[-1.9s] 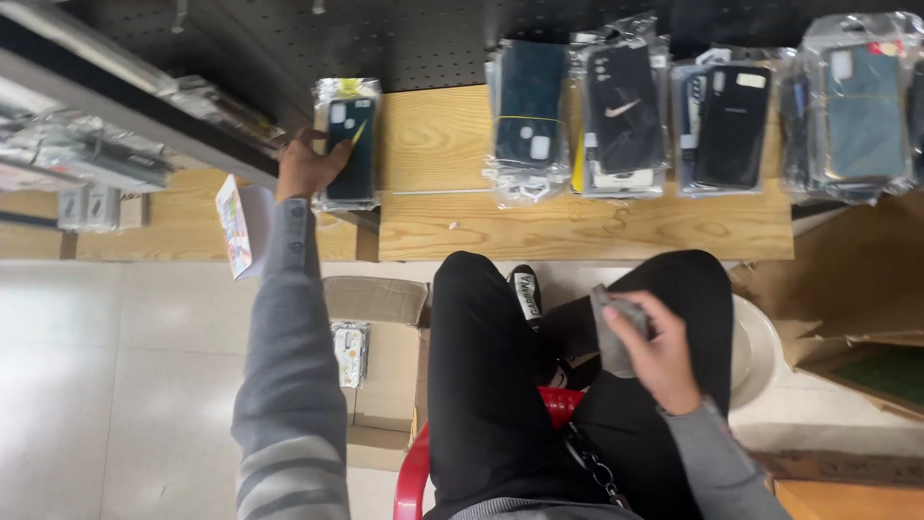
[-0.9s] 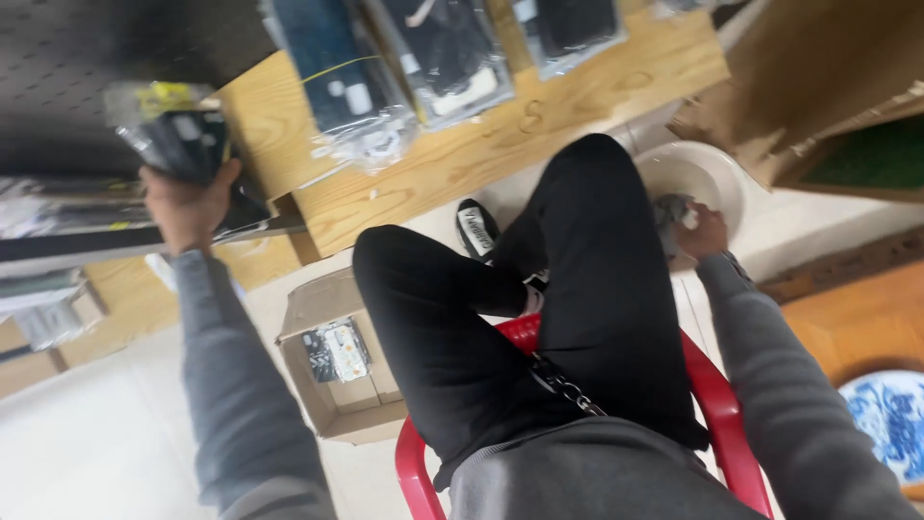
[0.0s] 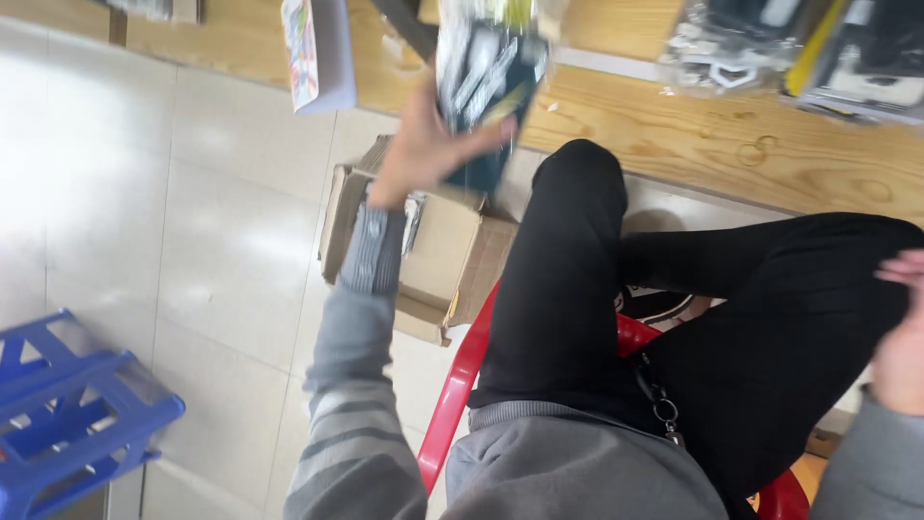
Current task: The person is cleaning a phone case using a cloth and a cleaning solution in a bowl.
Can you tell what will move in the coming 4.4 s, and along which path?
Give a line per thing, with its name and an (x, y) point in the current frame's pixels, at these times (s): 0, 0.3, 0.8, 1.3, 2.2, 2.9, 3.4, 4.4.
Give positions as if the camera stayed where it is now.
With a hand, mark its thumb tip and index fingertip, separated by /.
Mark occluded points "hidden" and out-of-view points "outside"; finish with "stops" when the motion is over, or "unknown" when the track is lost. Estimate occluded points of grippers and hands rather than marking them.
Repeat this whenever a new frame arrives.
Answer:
bundle of bagged phone cases, green with yellow swoosh on top: (488, 87) (505, 249) (440, 223) (415, 243) (432, 232) stops
left hand: (517, 123)/(484, 61) (499, 304)/(493, 240) (407, 259)/(409, 230) (407, 252)/(403, 256) (414, 240)/(430, 261) (447, 218)/(459, 225) (545, 137)/(553, 140) (552, 145)/(559, 149)

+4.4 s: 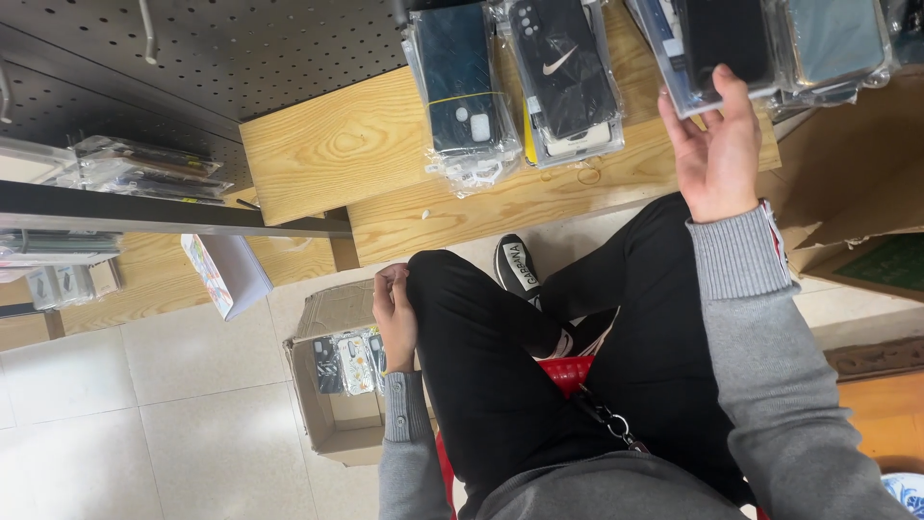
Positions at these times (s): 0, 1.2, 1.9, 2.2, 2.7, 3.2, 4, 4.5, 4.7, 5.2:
gray cleaning cloth: hidden hidden (772, 278) (718, 281) (703, 280) (681, 299) (717, 297) (754, 278) (747, 278) (759, 277)
bundle of bagged phone cases, black Samsung case on top: (715, 43) (374, 243) (326, 161) stops
left hand: (397, 274)/(407, 272) (389, 250)/(369, 250) (344, 166)/(312, 184) (354, 225)/(330, 216) (493, 273)/(473, 258) (488, 269)/(469, 255) (487, 271)/(468, 256) (482, 276)/(466, 259) (481, 276)/(465, 260) (479, 277)/(458, 264)
right hand: (723, 69)/(717, 77) (491, 324)/(497, 282) (659, 235)/(659, 232) (731, 279)/(729, 284) (679, 305)/(697, 272) (670, 308)/(681, 304) (710, 301)/(715, 286) (733, 259)/(741, 291) (736, 261)/(734, 291) (760, 259)/(728, 276)

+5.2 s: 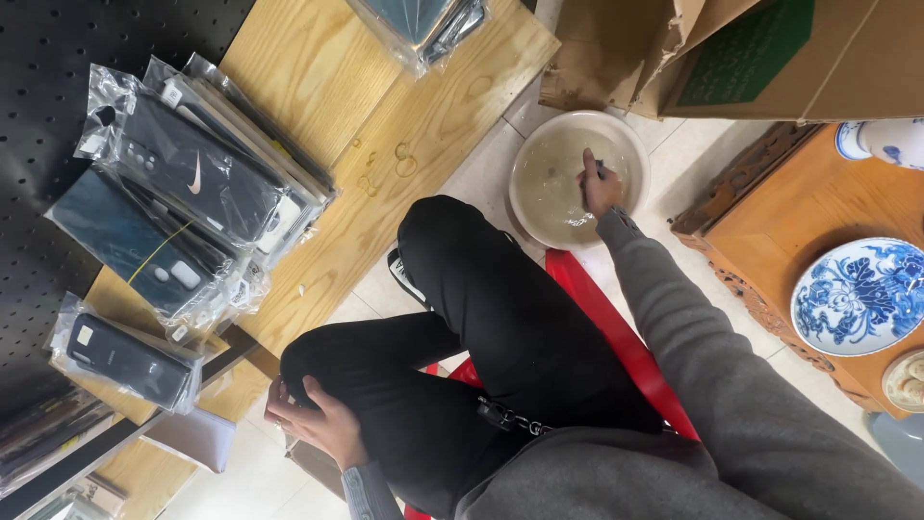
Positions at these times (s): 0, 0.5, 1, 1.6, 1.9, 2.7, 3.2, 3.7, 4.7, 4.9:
gray cleaning cloth: (598, 170) (596, 181) (588, 183) (601, 174) (604, 173) (596, 191) (610, 190) (601, 198) (628, 189) (636, 189)
left hand: (307, 382)/(284, 381) (307, 384)/(285, 381) (307, 382)/(287, 379) (308, 383)/(289, 377) (309, 383)/(289, 378) (618, 215)/(605, 192) (599, 205)/(584, 185) (576, 198)/(571, 179) (618, 218)/(612, 132) (622, 217)/(635, 160)
right hand: (591, 151)/(577, 182) (589, 154)/(604, 174) (571, 172)/(571, 162) (584, 163)/(596, 186) (593, 158)/(602, 188) (600, 161)/(589, 180) (603, 185)/(619, 168) (629, 188)/(633, 175) (638, 188)/(634, 174) (631, 193)/(629, 172)

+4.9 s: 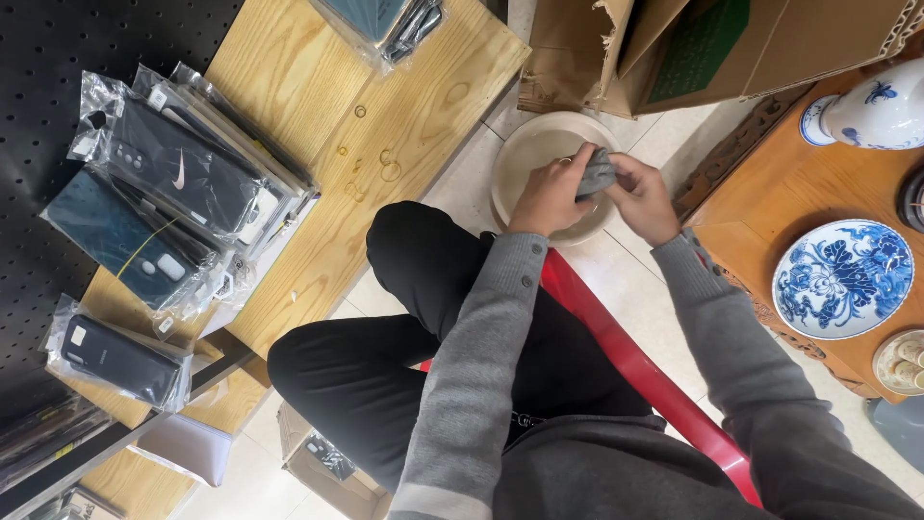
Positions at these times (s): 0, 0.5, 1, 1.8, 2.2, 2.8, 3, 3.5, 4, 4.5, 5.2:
gray cleaning cloth: (596, 173) (614, 186) (608, 179) hidden hidden (586, 191) (587, 184) (591, 167) (595, 150) (590, 166) (583, 190)
left hand: (588, 203)/(596, 147) (602, 213)/(607, 176) (615, 153)/(608, 202) (630, 205)/(621, 206) (610, 172)/(589, 195) (589, 175)/(582, 205) (611, 183)/(591, 198) (624, 194)/(615, 194) (594, 162)/(583, 188) (579, 155)/(567, 182) (573, 161)/(563, 186)
right hand: (593, 178)/(589, 158) (619, 183)/(622, 185) (616, 178)/(630, 167) (596, 249)/(611, 246) (579, 200)/(595, 174) (578, 219)/(577, 160) (600, 224)/(585, 167) (601, 234)/(602, 224) (580, 166)/(591, 146) (580, 165)/(590, 136) (575, 206)/(566, 134)

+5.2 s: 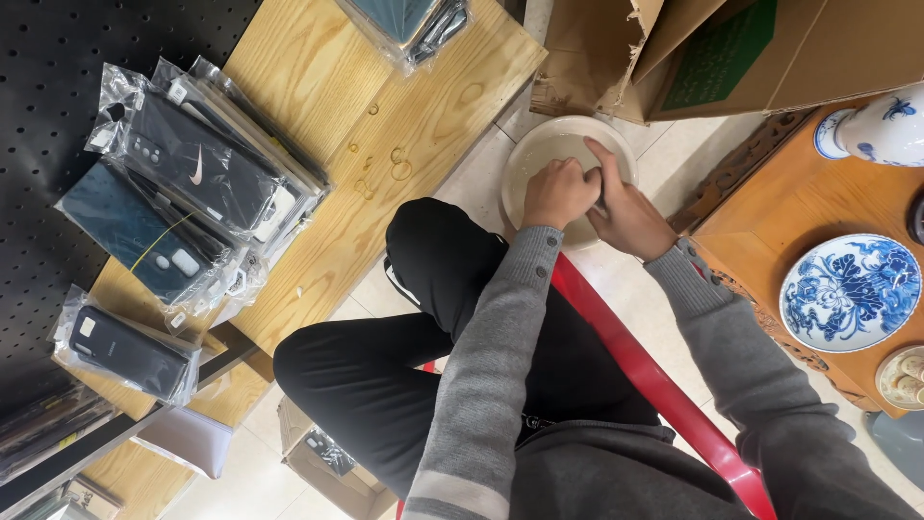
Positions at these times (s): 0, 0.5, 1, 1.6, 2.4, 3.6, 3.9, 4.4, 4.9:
gray cleaning cloth: (599, 199) (643, 207) hidden hidden hidden hidden hidden hidden hidden
left hand: (590, 169)/(578, 193) (627, 182)/(608, 199) (640, 210)/(621, 205) (608, 175)/(591, 201) (581, 184)/(581, 202) (619, 204)/(612, 207) (598, 187)/(590, 204) (579, 178)/(578, 201) (573, 175)/(572, 194)
right hand: (591, 214)/(585, 143) (644, 221)/(595, 189) (599, 241)/(627, 251) (590, 194)/(597, 173) (588, 193)/(586, 175) (591, 234)/(598, 231) (585, 212)/(589, 200) (587, 193)/(588, 172) (589, 183)/(587, 160)

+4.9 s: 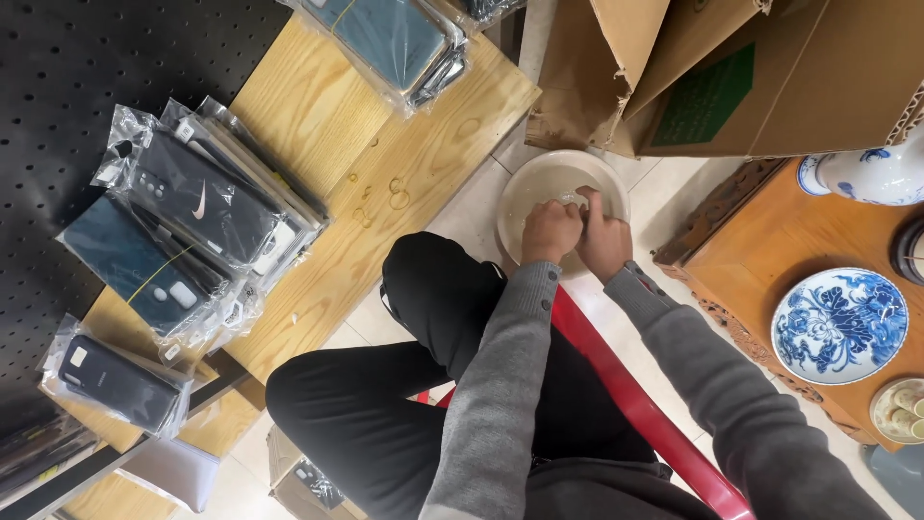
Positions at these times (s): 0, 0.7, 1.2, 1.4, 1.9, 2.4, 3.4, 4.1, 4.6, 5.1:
gray cleaning cloth: hidden (601, 225) (600, 214) (599, 209) (598, 199) (586, 206) hidden hidden hidden (595, 232)
left hand: (567, 203)/(566, 222) (593, 205)/(576, 228) (619, 221)/(608, 223) (613, 214)/(601, 221) (584, 192)/(580, 220) (573, 198)/(574, 219) (634, 236)/(628, 242) (594, 217)/(586, 232) (574, 204)/(575, 227) (581, 209)/(574, 223)
right hand: (582, 212)/(580, 190) (586, 249)/(580, 207) (576, 271)/(584, 268) (587, 255)/(579, 250) (592, 217)/(598, 194) (592, 215)/(587, 194) (616, 270)/(603, 261) (578, 245)/(580, 234) (585, 227)/(587, 209) (575, 237)/(577, 216)

